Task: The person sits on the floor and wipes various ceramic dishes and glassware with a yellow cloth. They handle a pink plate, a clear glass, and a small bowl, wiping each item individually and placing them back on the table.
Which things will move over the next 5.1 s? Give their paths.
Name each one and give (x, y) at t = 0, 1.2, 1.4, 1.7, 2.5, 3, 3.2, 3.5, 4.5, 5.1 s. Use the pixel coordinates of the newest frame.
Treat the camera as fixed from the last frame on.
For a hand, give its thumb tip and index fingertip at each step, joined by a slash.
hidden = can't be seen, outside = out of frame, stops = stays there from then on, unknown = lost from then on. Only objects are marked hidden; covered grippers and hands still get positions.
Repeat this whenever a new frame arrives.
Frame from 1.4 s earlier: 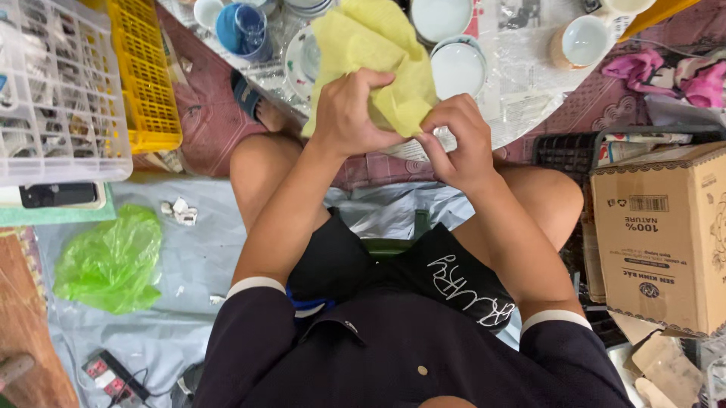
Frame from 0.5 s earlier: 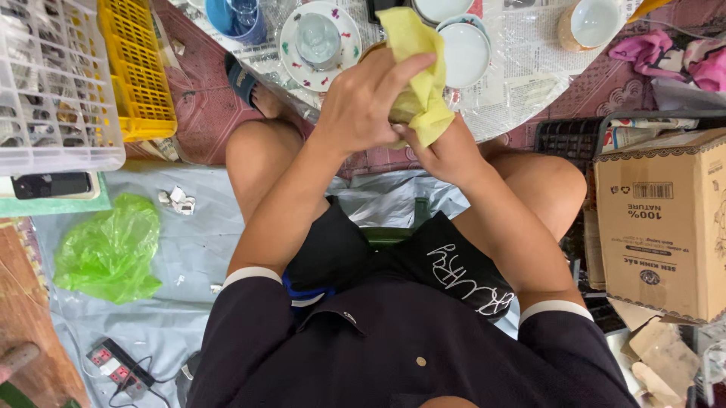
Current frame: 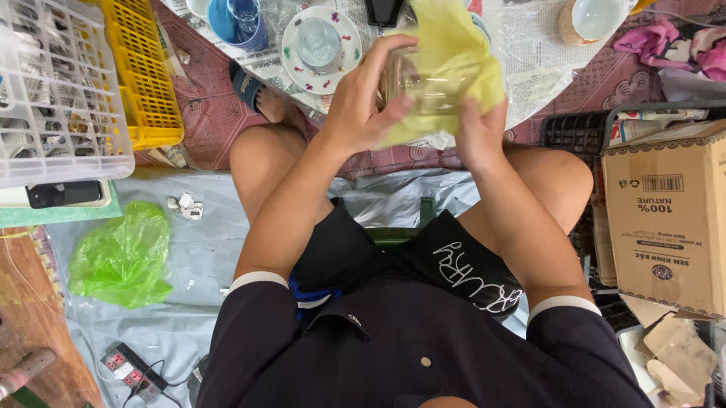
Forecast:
yellow cloth: (454, 62) (433, 69) (436, 69) (425, 89) (470, 83) (450, 108) (449, 119) (445, 124) (461, 81) (442, 84)
clear glass jar: (422, 84) (401, 71) (403, 74) (392, 94) (437, 98) (408, 120) (411, 117) (414, 114) (425, 102) (410, 115)
left hand: (410, 93)/(405, 44) (368, 48)/(404, 43) (377, 54)/(401, 39) (388, 64)/(409, 57) (434, 131)/(440, 59) (411, 81)/(423, 67) (405, 87)/(430, 82) (397, 122)/(435, 83) (420, 144)/(427, 67) (412, 81)/(425, 85)
right hand: (467, 91)/(463, 70) (420, 115)/(443, 61) (415, 104)/(455, 63) (403, 125)/(439, 73) (498, 73)/(477, 58) (441, 113)/(488, 103) (435, 116)/(486, 124) (432, 119)/(478, 124) (472, 115)/(490, 46) (445, 110)/(467, 67)

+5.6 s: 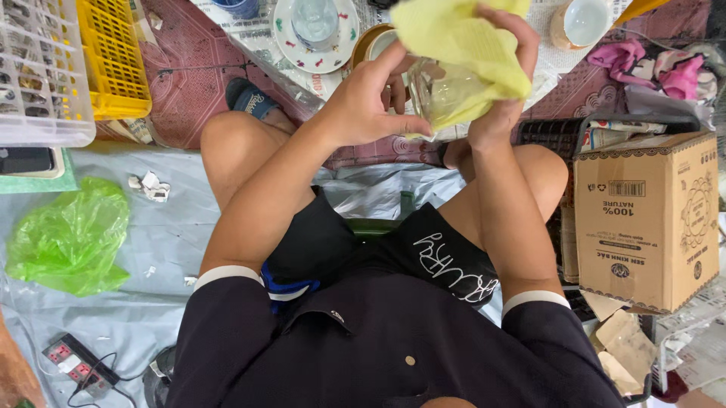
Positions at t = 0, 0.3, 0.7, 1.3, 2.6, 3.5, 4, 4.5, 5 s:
yellow cloth: (471, 51) (472, 54) (459, 67) (464, 58) (441, 69) (438, 84) (430, 74) (442, 68) (450, 85)
clear glass jar: (440, 91) (429, 62) (417, 65) (425, 57) (390, 67) (411, 67) (401, 107) (413, 87) (426, 67)
left hand: (429, 129)/(428, 41) (421, 83)/(423, 24) (405, 61)/(418, 40) (418, 86)/(424, 24) (390, 92)/(398, 36) (412, 74)/(420, 69) (421, 120)/(422, 60) (406, 64)/(417, 47) (421, 87)/(432, 56)
right hand: (512, 97)/(506, 17) (512, 109)/(480, 42) (429, 103)/(426, 93) (446, 85)/(432, 86) (417, 113)/(464, 60) (434, 102)/(460, 58) (474, 47)/(446, 38) (456, 91)/(492, 40) (445, 104)/(476, 58)

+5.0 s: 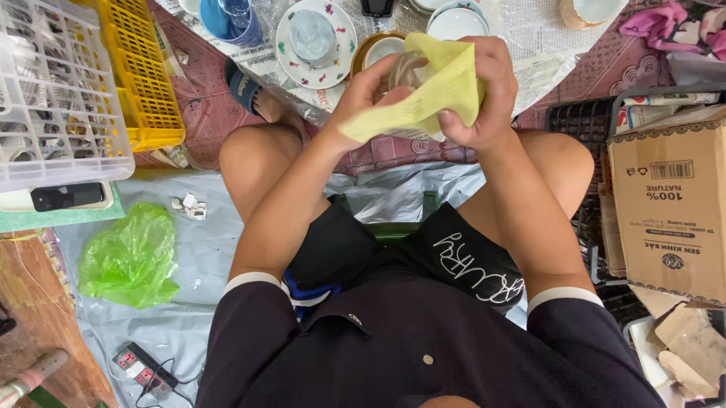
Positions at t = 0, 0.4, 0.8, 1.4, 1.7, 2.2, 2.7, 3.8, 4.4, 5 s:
yellow cloth: (437, 88) (439, 84) (446, 67) (501, 34) (434, 62) (433, 77) (453, 90) (423, 90) (441, 88) (433, 92)
clear glass jar: (413, 74) (420, 68) hidden hidden hidden (412, 50) (415, 68) (398, 61) hidden hidden
left hand: (412, 93)/(420, 61) (421, 106)/(415, 39) (415, 104)/(401, 37) (395, 66)/(401, 37) (394, 67)/(405, 42) (417, 85)/(419, 36) (431, 99)/(439, 48) (415, 96)/(407, 47) (408, 106)/(426, 82) (416, 109)/(415, 60)
right hand: (435, 108)/(459, 59) (456, 97)/(469, 48) (508, 32)/(478, 15) (565, 19)/outside (447, 86)/(488, 33) (456, 86)/(472, 40) (485, 89)/(482, 17) (453, 87)/(458, 26) (489, 55)/(447, 37) (461, 117)/(468, 46)

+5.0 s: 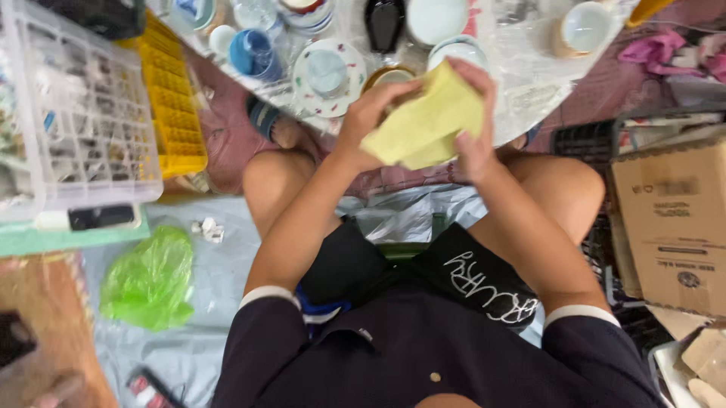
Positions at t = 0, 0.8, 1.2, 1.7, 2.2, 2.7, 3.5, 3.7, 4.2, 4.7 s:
yellow cloth: (429, 119) (434, 97) (432, 99) (412, 107) (398, 142) (416, 108) (418, 131) (459, 90) (406, 122) (401, 125)
clear glass jar: hidden (402, 127) (392, 122) (378, 126) (382, 130) (387, 134) (400, 113) (398, 109) (392, 98) (393, 98)
left hand: (415, 134)/(411, 91) (436, 138)/(427, 85) (406, 131)/(407, 85) (404, 137)/(397, 88) (387, 109)/(398, 105) (419, 131)/(415, 91) (393, 119)/(402, 90) (377, 112)/(387, 92) (376, 94)/(383, 105) (396, 124)/(398, 96)
right hand: (455, 141)/(459, 77) (461, 86)/(461, 60) (458, 80)/(449, 60) (441, 107)/(439, 77) (420, 168)/(421, 112) (459, 82)/(446, 60) (449, 141)/(457, 90) (508, 103)/(509, 57) (424, 143)/(444, 94) (422, 139)/(438, 97)

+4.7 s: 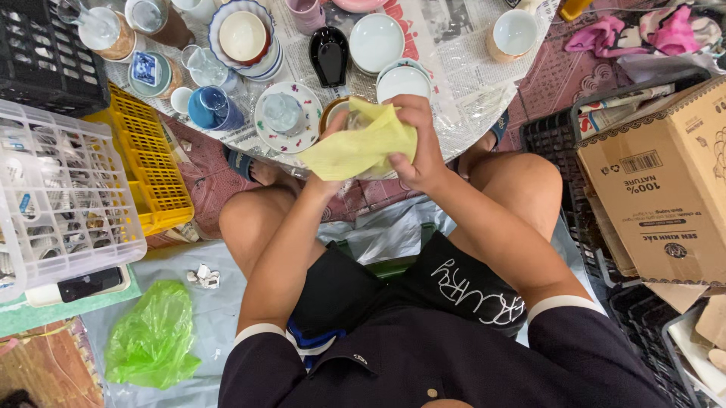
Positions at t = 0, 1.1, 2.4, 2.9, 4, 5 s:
yellow cloth: (365, 144) (394, 136) (356, 172) (396, 138) (400, 141) (433, 123)
clear glass jar: (356, 121) hidden (360, 161) (371, 135) (366, 137) (395, 145)
left hand: (364, 144)/(363, 118) (371, 170)/(363, 111) (351, 154)/(365, 154) (376, 176)/(355, 123) (361, 149)/(360, 120) (397, 166)/(388, 119)
right hand: (387, 154)/(395, 114) (436, 120)/(418, 96) (365, 188)/(376, 147) (406, 135)/(402, 93) (388, 171)/(384, 158) (429, 135)/(425, 120)

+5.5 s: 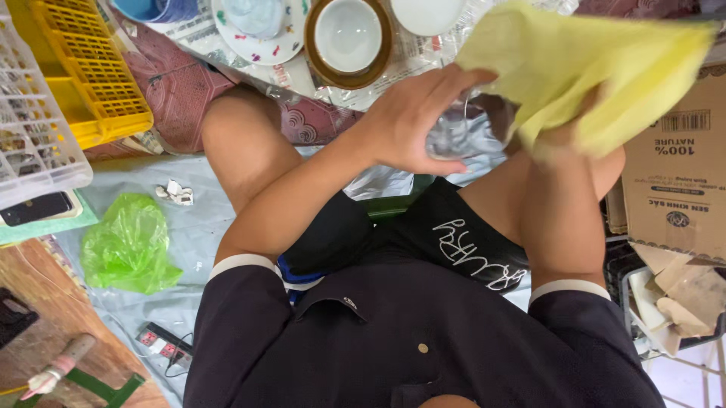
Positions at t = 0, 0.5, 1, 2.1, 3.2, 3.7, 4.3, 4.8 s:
yellow cloth: (584, 74) (610, 43) (611, 40) (661, 18) (572, 34) outside (345, 115) (361, 122)
clear glass jar: (459, 130) (429, 92) (428, 75) (427, 75) hidden (447, 83) hidden hidden
small orange cup with white interior: hidden hidden hidden hidden outside outside (380, 29) (310, 79)
left hand: (459, 168)/(479, 79) (420, 110)/(450, 61) (404, 87)/(434, 35) (427, 114)/(448, 33) outside (454, 37)/outside (336, 81)/(331, 19) (358, 88)/(346, 33)
right hand: (572, 91)/(578, 54) (688, 62)/(690, 10) (716, 62)/outside outside (583, 37)/(574, 24) outside (369, 156)/(363, 101) (368, 126)/(377, 65)

